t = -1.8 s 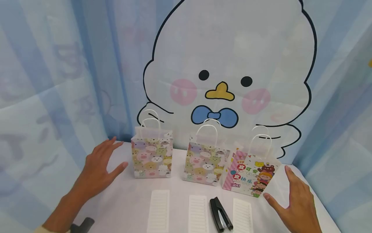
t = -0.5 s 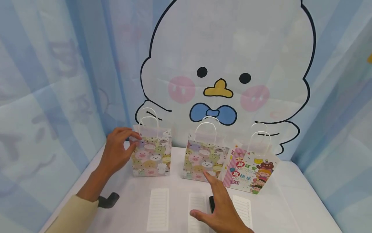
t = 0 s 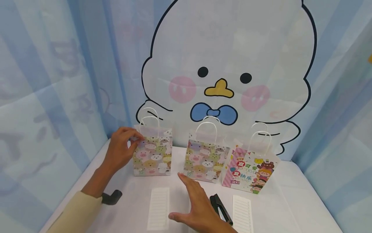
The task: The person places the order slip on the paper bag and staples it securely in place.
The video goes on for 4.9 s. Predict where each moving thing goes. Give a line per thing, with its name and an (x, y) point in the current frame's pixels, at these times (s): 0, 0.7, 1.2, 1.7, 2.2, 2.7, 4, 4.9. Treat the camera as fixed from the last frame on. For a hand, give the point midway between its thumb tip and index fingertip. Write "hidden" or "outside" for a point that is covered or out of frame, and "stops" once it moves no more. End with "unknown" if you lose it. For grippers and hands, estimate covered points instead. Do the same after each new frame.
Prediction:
white order slip: (159, 208) (159, 208) (158, 208) (162, 205) (162, 197) (158, 176) (146, 156) (148, 151)
right hand: (175, 191) (162, 198) (161, 200) (164, 197) (166, 187) (162, 169) (152, 149) (166, 158)

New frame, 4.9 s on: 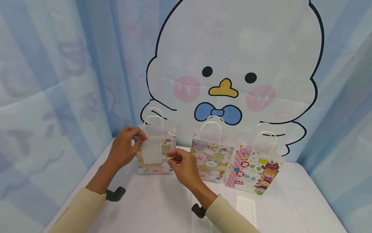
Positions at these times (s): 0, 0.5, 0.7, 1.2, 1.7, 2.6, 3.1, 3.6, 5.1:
black stapler: (222, 211) (222, 211) (222, 211) (222, 211) (222, 211) (223, 209) (222, 200) (215, 186) (170, 149)
right hand: (170, 157) (189, 171) (197, 176) (212, 188) (219, 201) (218, 211) (218, 201) (211, 186) (169, 153)

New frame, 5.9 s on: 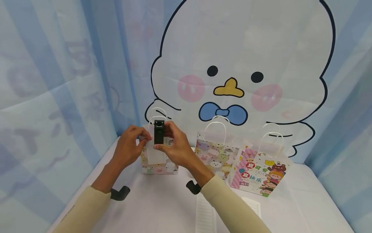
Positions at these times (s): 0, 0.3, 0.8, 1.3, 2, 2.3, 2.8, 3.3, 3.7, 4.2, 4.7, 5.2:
black stapler: (159, 133) (156, 130) (154, 130) (155, 128) (154, 130) (162, 121) (177, 124) (196, 143) (207, 156) (217, 168) (227, 178) (235, 184)
left hand: (150, 139) (150, 139) (149, 139) (148, 140) (148, 139) (148, 139) (148, 139) (149, 140) (150, 139) (146, 137) (161, 136) (185, 138)
right hand: (158, 136) (156, 134) (154, 134) (155, 133) (155, 133) (160, 124) (174, 125) (192, 144) (204, 157) (214, 168) (223, 177) (232, 182)

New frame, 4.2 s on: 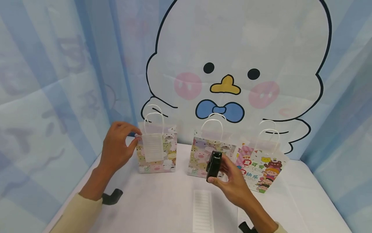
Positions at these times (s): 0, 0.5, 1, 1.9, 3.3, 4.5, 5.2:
black stapler: (214, 166) (223, 176) (231, 182) (248, 193) (274, 211) stops
left hand: (142, 135) (157, 135) (182, 136) (202, 140) stops
right hand: (211, 166) (220, 174) (229, 180) (245, 191) (272, 213) (228, 199) (206, 205)

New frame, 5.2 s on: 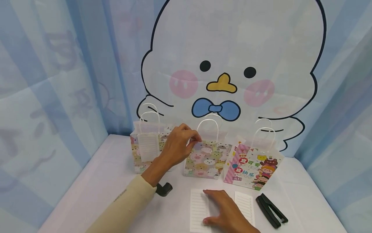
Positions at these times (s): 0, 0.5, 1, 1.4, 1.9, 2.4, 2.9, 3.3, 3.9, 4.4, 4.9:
white order slip: (199, 210) (200, 211) (201, 210) (205, 207) (207, 203) (207, 185) (204, 170) (202, 162) (202, 159) (202, 154) (202, 154)
right hand: (203, 205) (202, 205) (204, 200) (210, 199) (209, 199) (212, 180) (211, 165) (210, 158) (211, 157) (221, 163) (239, 170)

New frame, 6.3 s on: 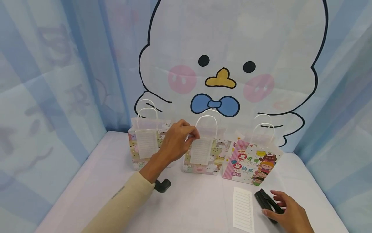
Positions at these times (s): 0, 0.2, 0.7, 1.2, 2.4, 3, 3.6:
black stapler: (269, 205) (268, 204) (266, 204) (257, 193) (217, 154) (209, 132) (202, 131)
right hand: (265, 200) (264, 204) (267, 208) (255, 194) (217, 157) (208, 137) (202, 136)

